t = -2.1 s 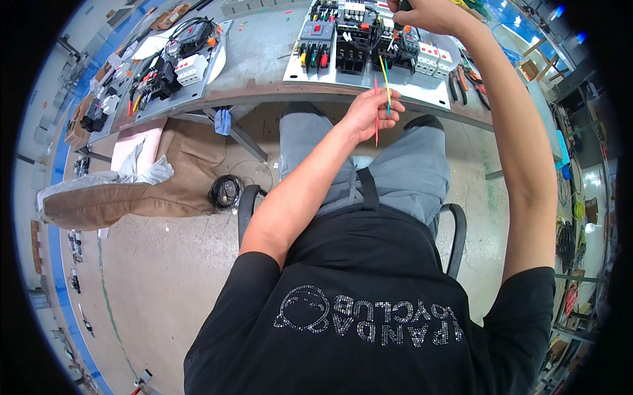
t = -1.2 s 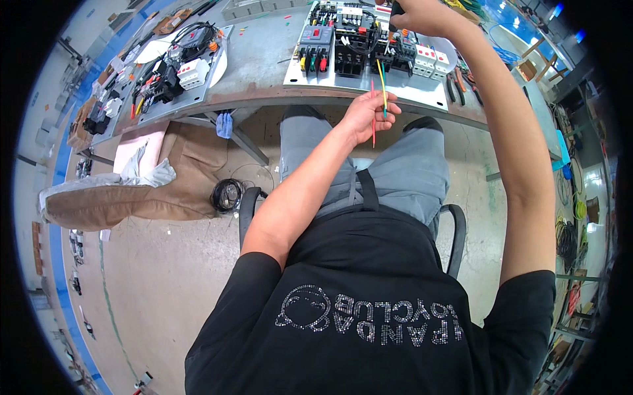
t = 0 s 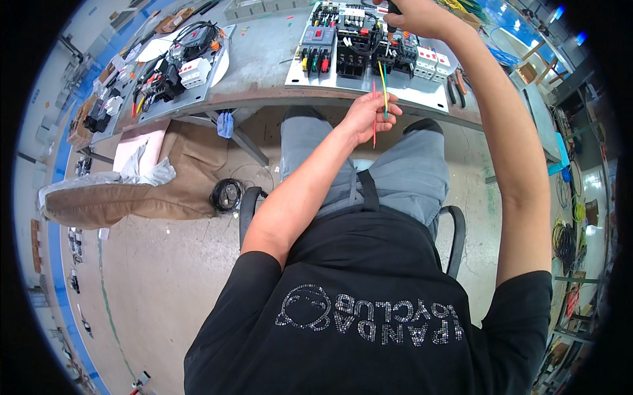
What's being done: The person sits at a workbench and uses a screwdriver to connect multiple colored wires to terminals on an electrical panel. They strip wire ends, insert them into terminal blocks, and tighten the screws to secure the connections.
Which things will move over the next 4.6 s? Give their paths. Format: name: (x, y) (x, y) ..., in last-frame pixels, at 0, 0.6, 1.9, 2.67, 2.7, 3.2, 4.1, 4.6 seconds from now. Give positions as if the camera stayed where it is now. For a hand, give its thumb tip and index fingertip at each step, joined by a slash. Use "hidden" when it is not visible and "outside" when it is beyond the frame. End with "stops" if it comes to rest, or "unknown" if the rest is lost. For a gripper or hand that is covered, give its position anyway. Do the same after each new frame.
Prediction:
screwdriver with dark green and orange handle: (393, 12) (390, 11) (389, 16) (396, 13) (394, 16) (396, 36) (397, 45) (400, 45)
short red wire: (375, 115) (374, 112) (377, 108) (377, 107) (376, 108) (375, 111) (383, 96) (386, 95)
left hand: (384, 95)/(393, 100) (384, 93)/(393, 97) (386, 85)/(397, 90) (385, 85)/(396, 89) (385, 86)/(396, 89) (388, 94)/(400, 98) (395, 90)/(393, 100) (396, 89)/(393, 101)
right hand: (386, 17)/(382, 5) (391, 25)/(395, 14) (387, 26)/(397, 17) (392, 20)/(400, 10) (395, 22)/(400, 13) (402, 36)/(403, 31) (410, 43)/(411, 46) (414, 45)/(411, 46)

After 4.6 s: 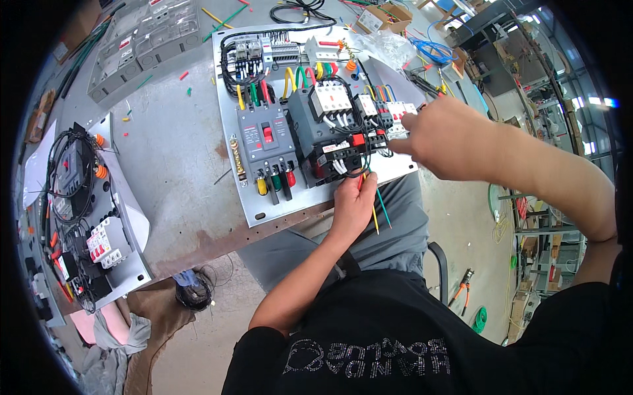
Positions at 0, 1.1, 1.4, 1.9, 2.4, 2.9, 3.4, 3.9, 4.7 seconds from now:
screwdriver with dark green and orange handle: (398, 146) (429, 155) (420, 163) (429, 164) (432, 166) (438, 155) (424, 141) (413, 152) (405, 144)
short red wire: (361, 183) (356, 248) (366, 223) (370, 180) (370, 177) (371, 176) (370, 176) (371, 178) (373, 181)
left hand: (373, 174)/(371, 189) (357, 211)/(365, 218) (363, 190)/(373, 182) (370, 180)/(376, 166) (370, 182)/(378, 171) (369, 183)/(378, 172) (369, 183)/(377, 174) (370, 181)/(380, 175) (373, 180)/(380, 177)
right hand: (422, 154)/(412, 148) (443, 159)/(438, 150) (443, 166)/(438, 164) (448, 171)/(445, 165) (451, 172)/(447, 167) (455, 157)/(451, 148) (430, 141)/(424, 131) (414, 155)/(408, 142) (423, 136)/(407, 120)

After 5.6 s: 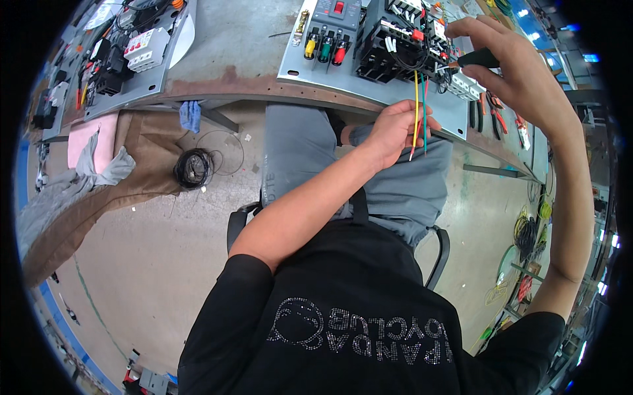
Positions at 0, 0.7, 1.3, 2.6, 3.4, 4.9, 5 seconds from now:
short red wire: (421, 116) (420, 118) (423, 121) (409, 134) (405, 139) (423, 118) (422, 120)
left hand: (421, 107)/(429, 111) (422, 110)/(429, 111) (423, 110)/(431, 115) (412, 115)/(417, 119) (407, 120)/(412, 123) (425, 113)/(432, 119) (425, 112)/(432, 119)
right hand: (468, 59)/(452, 29) (471, 59)/(458, 40) (479, 76)/(466, 53) (483, 84)/(485, 73) (497, 90)/(499, 78) (489, 77)/(483, 50) (488, 74)/(478, 46)

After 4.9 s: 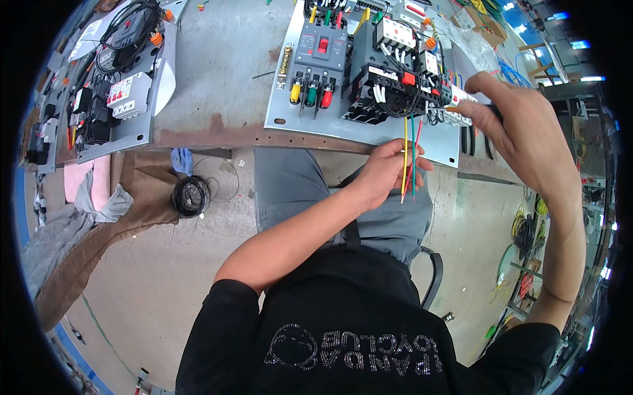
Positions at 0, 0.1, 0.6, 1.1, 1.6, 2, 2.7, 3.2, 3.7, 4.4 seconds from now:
screwdriver with dark green and orange handle: (463, 110) (467, 109) (467, 107) (474, 121) (469, 113) hidden hidden (458, 109) hidden hidden
short red wire: (413, 154) (413, 156) (414, 163) (409, 162) (402, 162) (401, 164) (403, 153) (401, 151) (405, 147) (401, 145)
left hand: (416, 149)/(423, 153) (416, 148)/(423, 153) (418, 151)/(425, 156) (412, 152)/(419, 154) (402, 156)/(409, 157) (399, 152)/(407, 155) (404, 144)/(408, 145) (402, 139)/(407, 138) (408, 138)/(412, 136) (400, 132)/(409, 131)
right hand: (483, 120)/(478, 91) (482, 117)/(473, 87) (481, 111)/(474, 87) (484, 129)/(479, 115) (481, 124)/(479, 116) (476, 129)/(469, 109) (482, 104)/(481, 82) (478, 90)/(474, 67) (473, 88)/(467, 60) (482, 110)/(471, 68)

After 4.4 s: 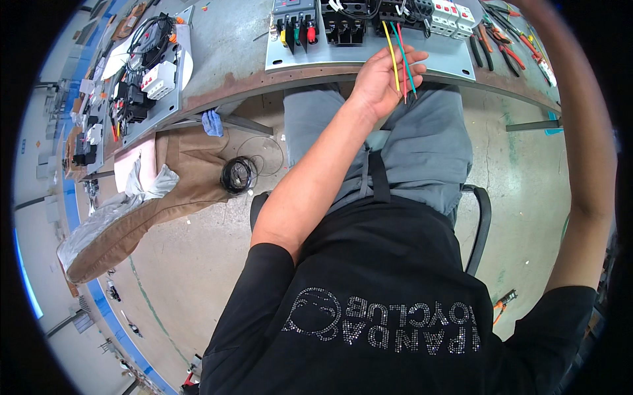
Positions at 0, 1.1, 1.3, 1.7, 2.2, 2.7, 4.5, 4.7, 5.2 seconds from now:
screwdriver with dark green and orange handle: hidden outside outside outside outside outside outside (422, 5) (434, 3)
short red wire: (403, 62) (403, 64) (406, 64) (410, 65) (415, 67) (418, 67) (419, 69) (417, 85) (417, 78)
left hand: (395, 48)/(406, 48) (399, 49)/(413, 47) (401, 49)/(414, 47) (403, 50)/(415, 48) (408, 52)/(421, 50) (410, 55)/(423, 51) (415, 41)/(423, 39) (416, 43)/(425, 41) (418, 48)/(425, 44)
right hand: outside outside outside outside outside outside (449, 3)/outside (453, 8)/(431, 1) (434, 3)/(431, 7)

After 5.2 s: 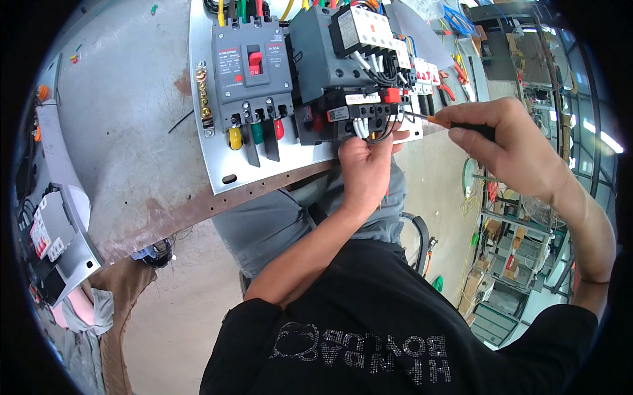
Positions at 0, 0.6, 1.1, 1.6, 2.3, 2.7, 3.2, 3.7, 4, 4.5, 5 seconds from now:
screwdriver with dark green and orange handle: (455, 125) (505, 128) (415, 122) (380, 119) (370, 113) (393, 114) (435, 79) (425, 78) (430, 81) (443, 75) (434, 75)
short red wire: (385, 164) (381, 151) (366, 155) (366, 160) (355, 159) (367, 156) stops
short yellow wire: (399, 186) (399, 186) (406, 175) (410, 169) (409, 176) stops
left hand: (390, 129)/(394, 120) (381, 124)/(381, 114) (355, 130)/(356, 132) (357, 132)/(358, 138) (355, 131)/(357, 135) (360, 122)/(361, 117) (358, 115)/(362, 120) stops
right hand: (460, 135)/(445, 122) (520, 152)/(517, 135) (402, 134)/(403, 134) (374, 133)/(371, 119) (361, 117)/(367, 103) (383, 121)/(382, 103) (433, 80)/(435, 75) (422, 83)/(429, 69) (431, 88)/(437, 76) (440, 80)/(444, 71) (433, 82)/(441, 73)

